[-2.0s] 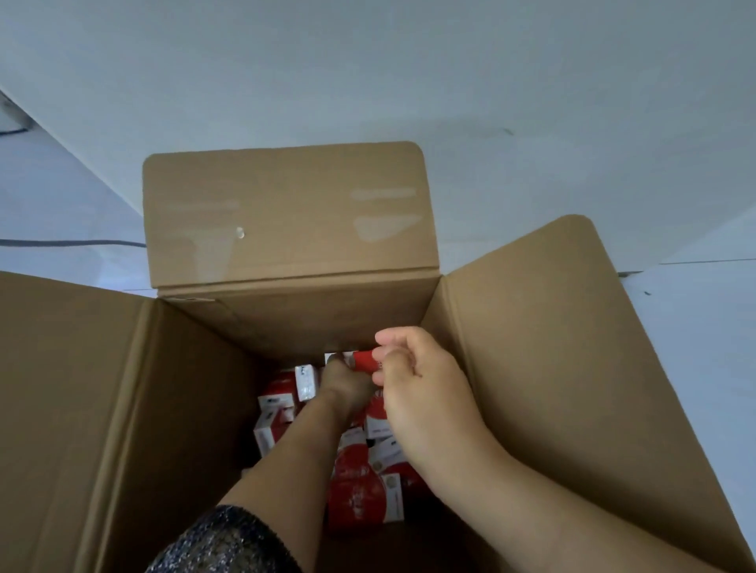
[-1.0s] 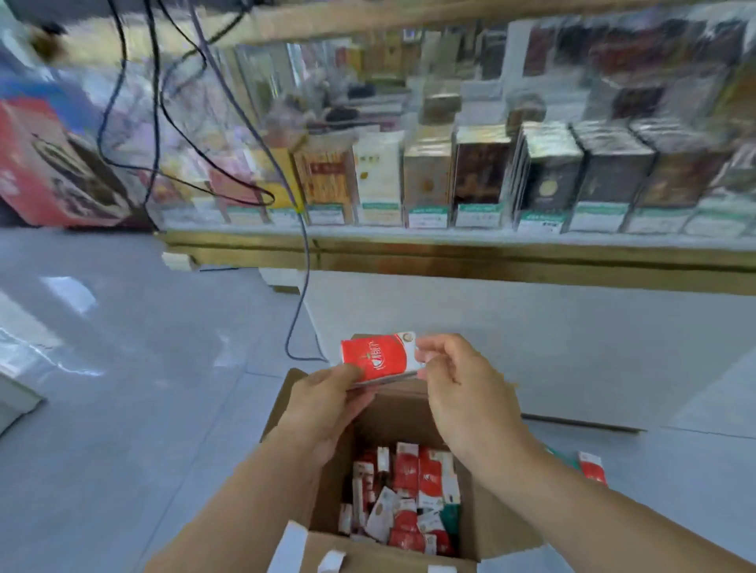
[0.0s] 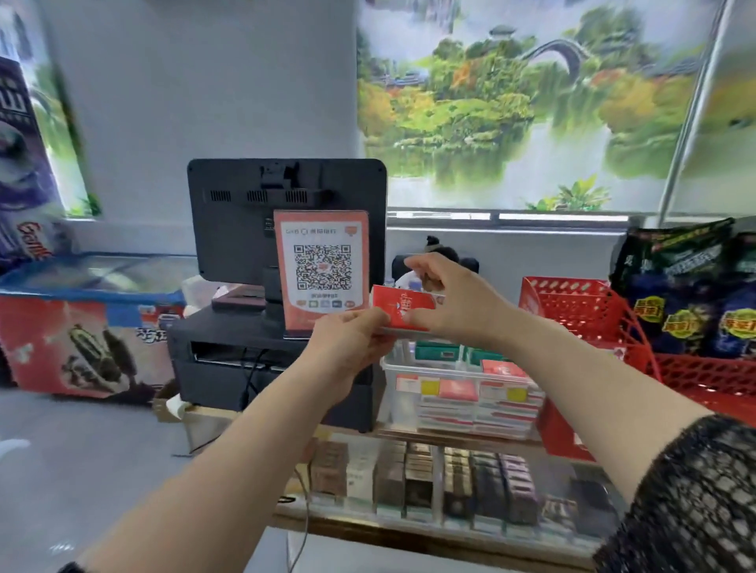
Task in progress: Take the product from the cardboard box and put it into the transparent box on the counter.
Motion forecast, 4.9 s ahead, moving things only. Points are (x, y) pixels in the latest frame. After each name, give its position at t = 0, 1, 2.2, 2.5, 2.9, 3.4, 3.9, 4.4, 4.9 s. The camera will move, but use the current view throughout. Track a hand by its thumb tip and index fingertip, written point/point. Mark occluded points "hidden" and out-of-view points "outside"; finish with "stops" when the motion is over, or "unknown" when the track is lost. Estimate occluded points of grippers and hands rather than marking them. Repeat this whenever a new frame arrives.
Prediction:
red and white tissue pack: (403, 308) (437, 362) (450, 373) stops
left hand: (389, 317)/(388, 319) (380, 292)/(384, 286) (367, 350)/(373, 340) (363, 467)/(370, 461) outside outside outside outside outside
right hand: (395, 314)/(402, 258) (446, 370)/(433, 355) (408, 328)/(389, 325) (377, 458)/(358, 458) outside outside outside outside outside

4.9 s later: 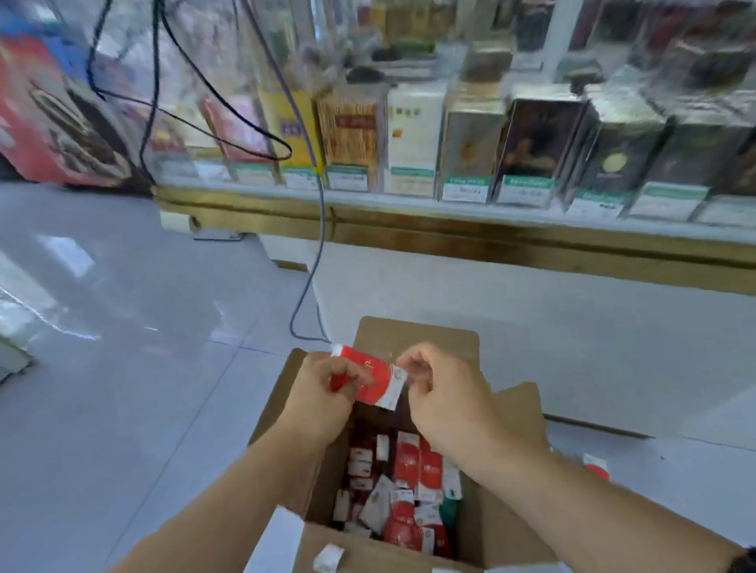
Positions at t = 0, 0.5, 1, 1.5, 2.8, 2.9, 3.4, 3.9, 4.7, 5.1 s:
red and white tissue pack: (369, 377) hidden hidden hidden outside stops
red and white tissue pack: (406, 458) (406, 458) (406, 458) (406, 458) (406, 458) (406, 458) (406, 458) (406, 458) (410, 453) (407, 442)
left hand: (356, 389)/(372, 387) outside unknown

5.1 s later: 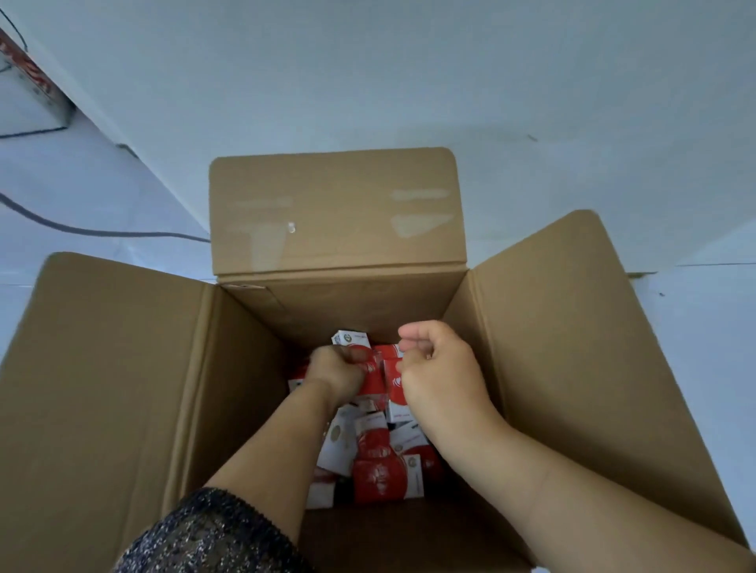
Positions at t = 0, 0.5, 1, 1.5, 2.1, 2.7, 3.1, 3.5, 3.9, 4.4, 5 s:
red and white tissue pack: (360, 362) (310, 372) hidden hidden hidden hidden hidden hidden hidden hidden hidden
left hand: (359, 373)/(374, 368) (288, 342)/(285, 316) unknown

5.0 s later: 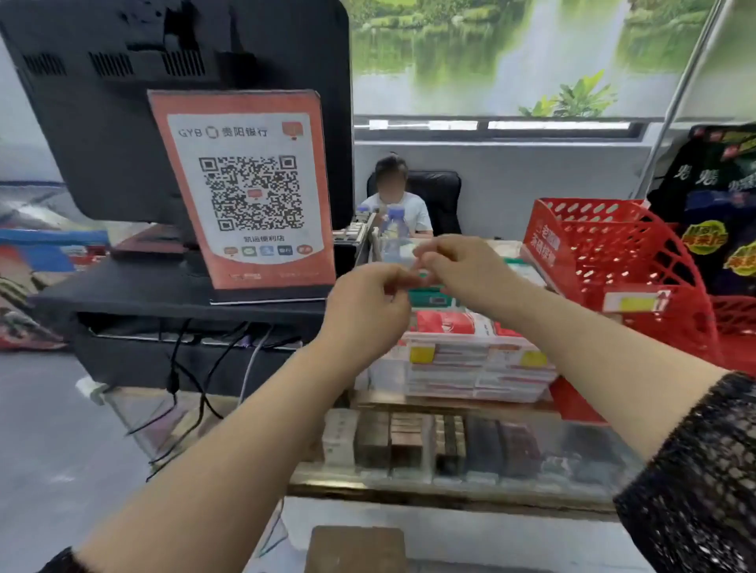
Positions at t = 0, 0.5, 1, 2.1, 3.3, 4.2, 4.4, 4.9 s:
red and white tissue pack: hidden hidden hidden hidden outside (461, 308) (481, 238) (431, 294)
left hand: (399, 287)/(425, 276) (338, 548)/(354, 559) outside outside outside (404, 278)/(411, 282) (387, 243)/(397, 235) (392, 249)/(404, 232)
right hand: (425, 252)/(413, 258) (377, 507)/(357, 506) outside outside outside (465, 359)/(452, 273) (487, 275)/(477, 203) (444, 311)/(429, 287)

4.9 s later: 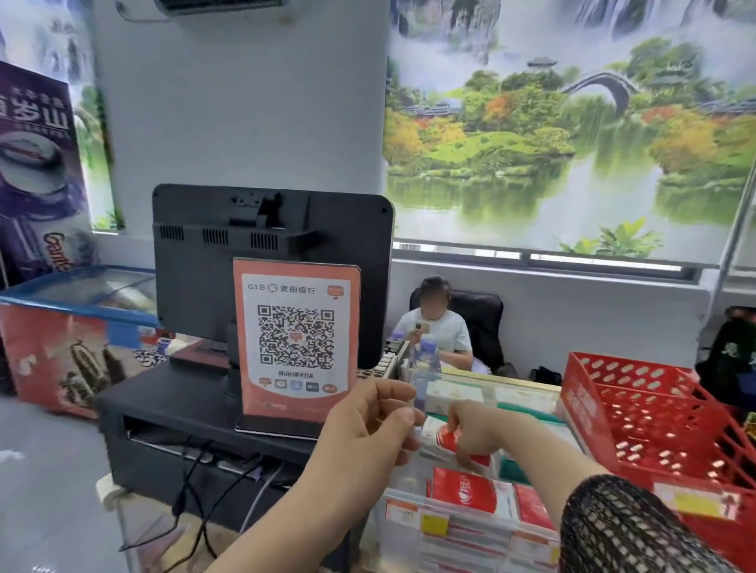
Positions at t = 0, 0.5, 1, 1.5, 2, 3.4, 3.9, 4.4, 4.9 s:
left hand: (405, 408)/(417, 393) (399, 398)/(415, 387) (386, 410)/(402, 398) (378, 424)/(393, 414) outside outside outside outside outside
right hand: (464, 462)/(450, 430) (451, 470)/(455, 472) (410, 474)/(432, 480) (425, 393)/(422, 402) outside outside outside outside outside

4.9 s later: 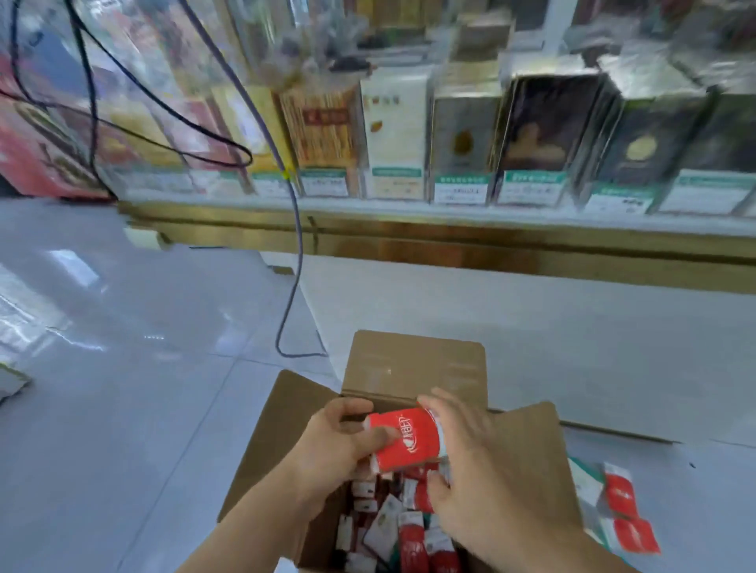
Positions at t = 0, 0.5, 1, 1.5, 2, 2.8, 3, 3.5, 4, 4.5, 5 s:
left hand: (402, 438)/(376, 411) outside unknown
right hand: (420, 456)/(413, 380) (441, 28)/outside unknown

